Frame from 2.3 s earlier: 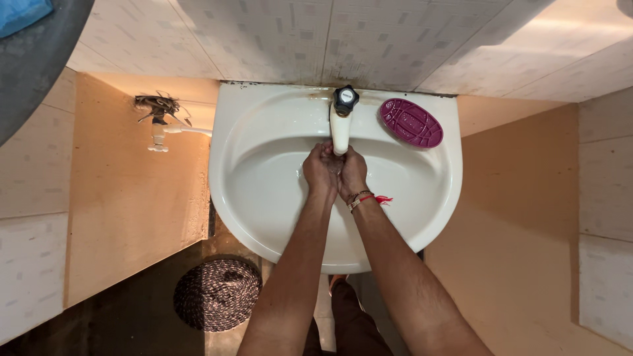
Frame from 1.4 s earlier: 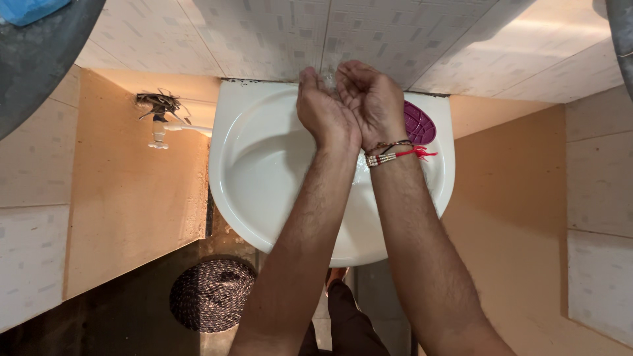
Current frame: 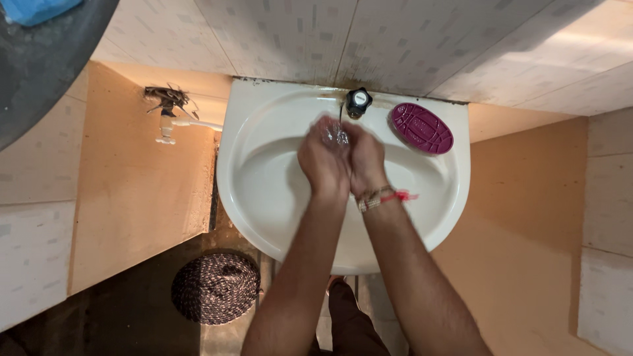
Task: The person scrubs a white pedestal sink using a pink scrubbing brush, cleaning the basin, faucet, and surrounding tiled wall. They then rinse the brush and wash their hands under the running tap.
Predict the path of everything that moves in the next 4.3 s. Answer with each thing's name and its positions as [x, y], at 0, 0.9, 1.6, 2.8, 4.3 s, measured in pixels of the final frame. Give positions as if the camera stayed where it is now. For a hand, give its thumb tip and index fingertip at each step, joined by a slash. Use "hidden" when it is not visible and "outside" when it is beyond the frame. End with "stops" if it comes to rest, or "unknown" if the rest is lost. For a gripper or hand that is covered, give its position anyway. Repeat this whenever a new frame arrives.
left hand: [315, 126]/[325, 122] [337, 155]/[343, 164] [335, 166]/[336, 162] [258, 131]/[264, 123] [296, 175]/[304, 178]
right hand: [348, 124]/[333, 121] [346, 160]/[338, 161] [341, 162]/[332, 165] [291, 113]/[281, 108] [319, 173]/[314, 166]

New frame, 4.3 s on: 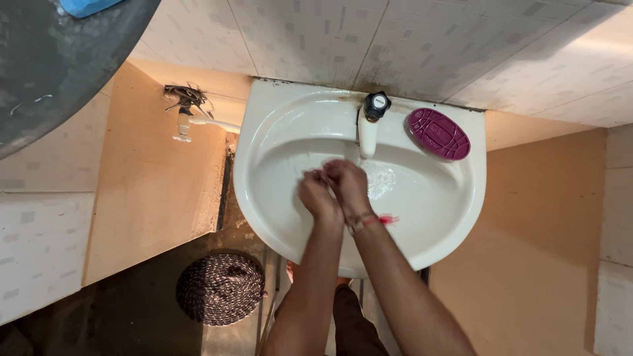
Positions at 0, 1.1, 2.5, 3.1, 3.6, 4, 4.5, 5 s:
pink oval scrubbing brush: [438, 133] [438, 133] [438, 133] [438, 133] [434, 121] [431, 131] [409, 237] [422, 213]
left hand: [311, 172]/[319, 175] [360, 166]/[358, 165] [392, 101]/[369, 95] [372, 102]/[381, 98] [360, 112]/[380, 90] [288, 227]/[285, 216] [286, 263]/[285, 253] [290, 266]/[291, 258]
right hand: [334, 171]/[329, 164] [357, 160]/[352, 164] [370, 159]/[372, 145] [362, 155]/[367, 139] [411, 128]/[417, 113] [422, 152]/[434, 120] [407, 252]/[403, 240] [419, 227]/[416, 218]

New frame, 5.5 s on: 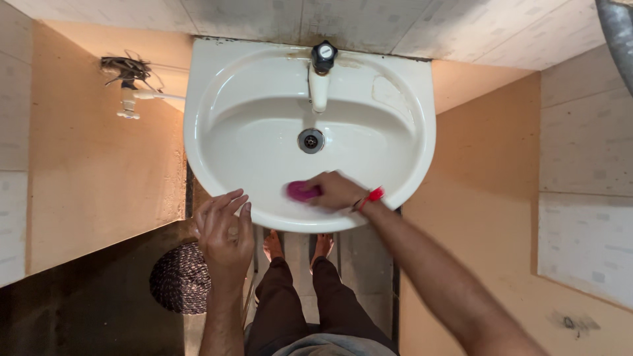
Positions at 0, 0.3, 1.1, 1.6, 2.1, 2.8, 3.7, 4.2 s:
pink oval scrubbing brush: [307, 191] [364, 174] [399, 162] [297, 196] [319, 193] [340, 197] [325, 179] [313, 262]
left hand: [249, 208]/[248, 198] [254, 210]/[254, 204] [257, 219]/[257, 211] [284, 203]/[279, 191] [304, 177]/[297, 164] [298, 181]/[294, 170] [262, 208]/[250, 199] [334, 273]/[330, 257]
right hand: [311, 206]/[303, 187] [367, 184]/[358, 177] [391, 185]/[389, 167] [314, 209]/[302, 196] [326, 209]/[319, 193] [343, 211]/[340, 193] [327, 203]/[324, 176] [310, 275]/[299, 283]

